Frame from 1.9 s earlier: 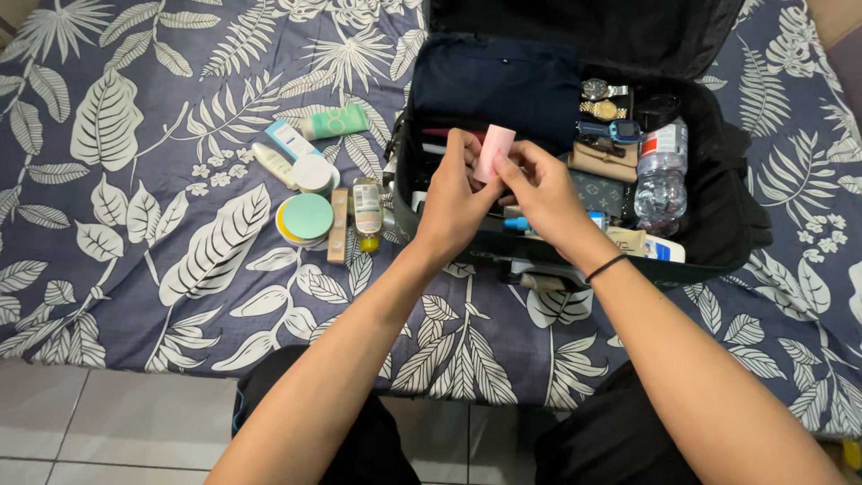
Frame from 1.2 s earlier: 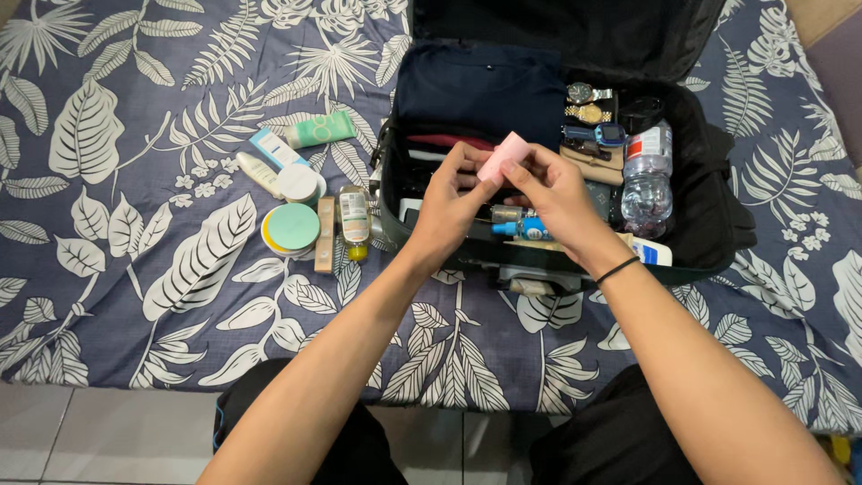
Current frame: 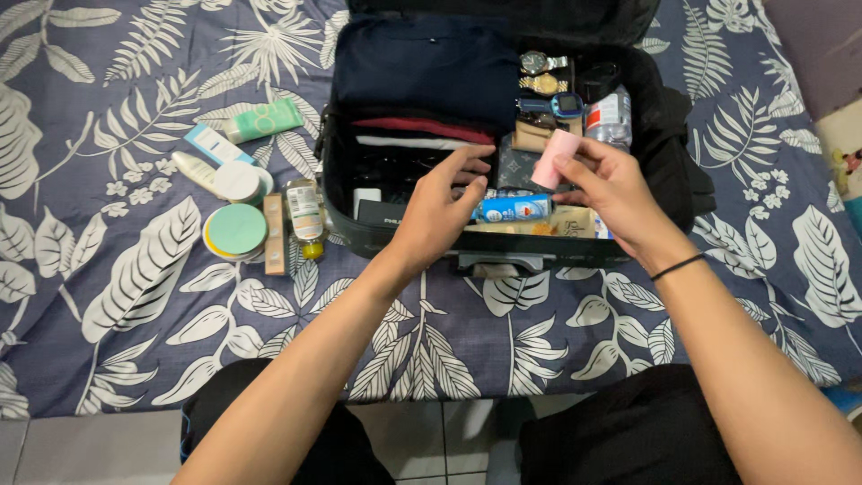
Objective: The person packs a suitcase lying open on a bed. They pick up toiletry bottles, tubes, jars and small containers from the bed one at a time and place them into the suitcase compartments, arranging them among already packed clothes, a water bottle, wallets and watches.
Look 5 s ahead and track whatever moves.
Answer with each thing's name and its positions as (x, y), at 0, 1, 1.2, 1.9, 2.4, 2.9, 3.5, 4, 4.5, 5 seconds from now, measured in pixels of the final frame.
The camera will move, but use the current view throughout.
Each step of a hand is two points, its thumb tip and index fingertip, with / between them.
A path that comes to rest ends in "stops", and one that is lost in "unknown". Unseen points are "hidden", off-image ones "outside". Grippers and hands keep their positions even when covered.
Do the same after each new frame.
small pink bottle: (555, 159) (601, 200) (591, 201) (588, 206) (583, 209) (584, 205) stops
left hand: (485, 182)/(491, 146) (555, 204)/(543, 170) (556, 206)/(541, 176) (557, 208)/(537, 180) (558, 207)/(539, 178) (557, 204)/(543, 168) (560, 200)/(547, 145) (561, 205)/(540, 194) (549, 250)/(531, 225) (488, 233)/(467, 213)
right hand: (562, 159)/(549, 149) (604, 209)/(604, 182) (597, 207)/(594, 177) (598, 207)/(590, 180) (599, 211)/(590, 183) (594, 202)/(589, 184) (589, 194)/(586, 179) outside/(747, 481) outside (558, 228)/(581, 231)

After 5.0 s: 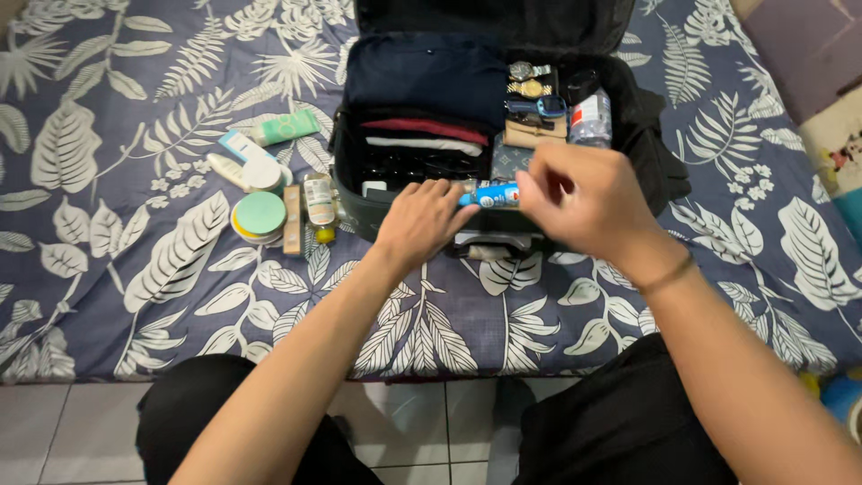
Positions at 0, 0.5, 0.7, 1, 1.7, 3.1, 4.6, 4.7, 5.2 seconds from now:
open black suitcase: (496, 143) (496, 143) (496, 143) (496, 143) (496, 143) (498, 147) (513, 181) (516, 185) (514, 190)
left hand: (475, 210)/(457, 195) (426, 191)/(401, 196) (412, 155)/(394, 165) (407, 120)/(397, 130) (373, 131)/(337, 86) (344, 139)/(339, 107) (341, 170)/(338, 140) (342, 173)/(337, 141) (347, 180)/(342, 148)
right hand: (525, 187)/(545, 190) (516, 203)/(520, 200) (534, 207)/(537, 202) (584, 203)/(588, 197) (608, 147)/(626, 107) (630, 157)/(671, 128) (650, 180)/(690, 153) (652, 184)/(692, 157) (649, 197)/(689, 168)

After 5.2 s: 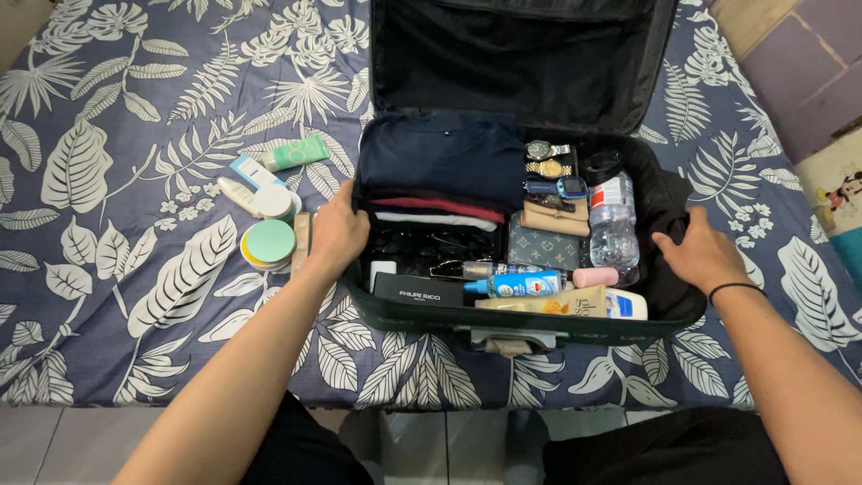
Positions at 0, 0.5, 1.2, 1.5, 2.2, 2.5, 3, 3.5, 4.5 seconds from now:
tall white-lidded jar: (272, 199) (272, 199) (272, 199) (272, 199) (272, 199) (272, 199) (270, 199) (275, 200) (286, 165)
left hand: (357, 212)/(352, 180) (358, 182)/(349, 176) (300, 174)/(301, 166) (277, 180)/(278, 171) (243, 199)/(235, 185) (266, 216)/(241, 191) (283, 215)/(252, 181) (288, 217)/(259, 189) (305, 185)/(271, 145)
right hand: (655, 237)/(694, 209) (648, 216)/(683, 172) (509, 197)/(506, 160) (460, 193)/(454, 163) (328, 204)/(320, 178) (302, 194)/(295, 173) (283, 189)/(279, 170) (283, 191)/(283, 174) (304, 182)/(295, 148)

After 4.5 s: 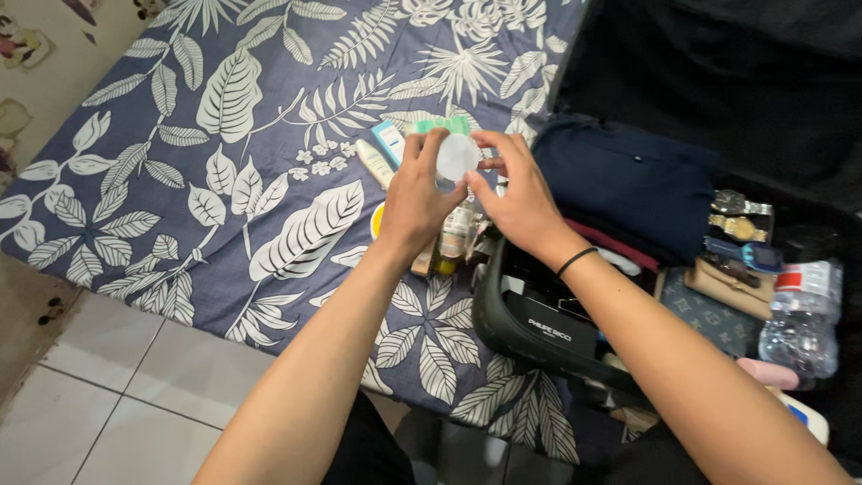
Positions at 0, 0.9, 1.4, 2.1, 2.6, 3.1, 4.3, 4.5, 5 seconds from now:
tall white-lidded jar: (457, 156) (598, 185) (643, 237) (651, 278) (643, 286) (618, 295) (544, 305) (527, 315) (521, 308)
left hand: (467, 182)/(446, 131) (608, 223)/(599, 157) (626, 268)/(650, 212) (608, 294)/(624, 249) (574, 299)/(573, 279) (565, 265)/(561, 257) (562, 240)/(562, 234) stops
right hand: (471, 180)/(473, 140) (607, 202)/(609, 172) (615, 255)/(619, 217) (634, 297)/(634, 259) (624, 303)/(626, 270) (607, 320)/(596, 272) (539, 333)/(526, 293) (530, 334)/(519, 294) (537, 297)/(527, 286)

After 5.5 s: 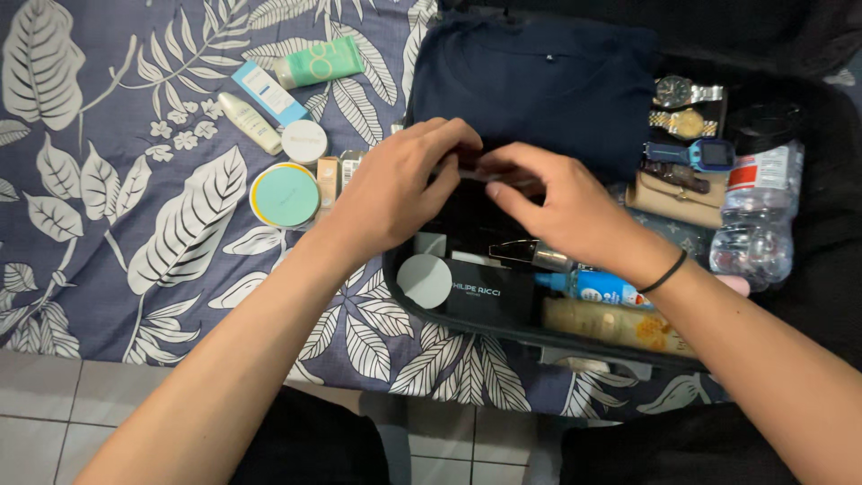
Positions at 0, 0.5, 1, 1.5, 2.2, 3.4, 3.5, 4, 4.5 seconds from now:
short white jar with lettered lid: (303, 140) (303, 140) (303, 140) (303, 140) (303, 140) (309, 130) (308, 131) (302, 123) (306, 91)
left hand: (455, 162)/(467, 148) (405, 158)/(423, 96) (299, 168)/(299, 96) (227, 181)/(215, 110) (199, 169)/(185, 108) (230, 126)/(222, 86) (230, 128)/(225, 88) (240, 132)/(231, 93) (316, 150)/(269, 67)
right hand: (491, 192)/(480, 170) (511, 184)/(503, 139) (433, 200)/(419, 146) (361, 193)/(350, 140) (314, 165)/(302, 119) (298, 147)/(316, 112) (295, 149)/(316, 116) (290, 142)/(311, 103) (285, 111)/(321, 72)

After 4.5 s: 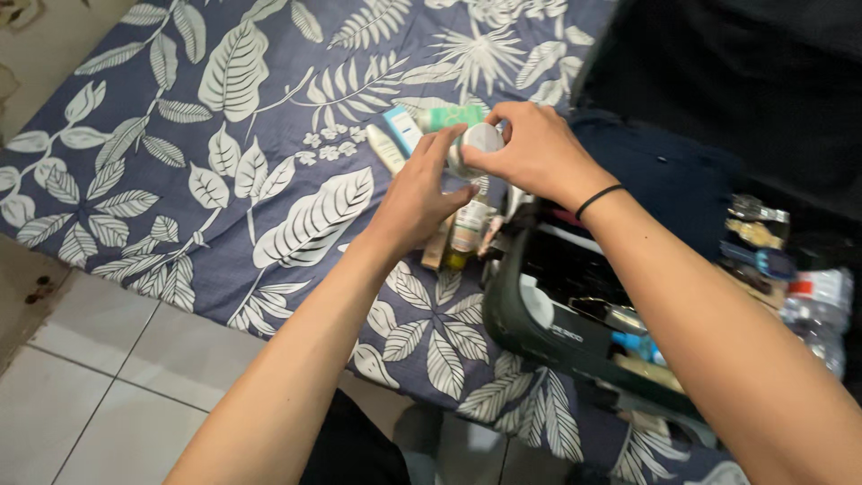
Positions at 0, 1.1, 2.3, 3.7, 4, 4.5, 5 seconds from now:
short white jar with lettered lid: (480, 145) (663, 216) (644, 268) (613, 343) stops
left hand: (475, 189)/(463, 123) (663, 256)/(670, 189) (649, 299)/(648, 248) (624, 308)/(611, 296) (619, 297)/(611, 283) (646, 271)/(650, 246) (646, 237)/(666, 195)
right hand: (467, 156)/(491, 135) (666, 221)/(653, 182) (655, 264)/(633, 245) (628, 331)/(601, 320) (628, 326)/(605, 319) (656, 292)/(643, 271) (739, 277)/(740, 244)

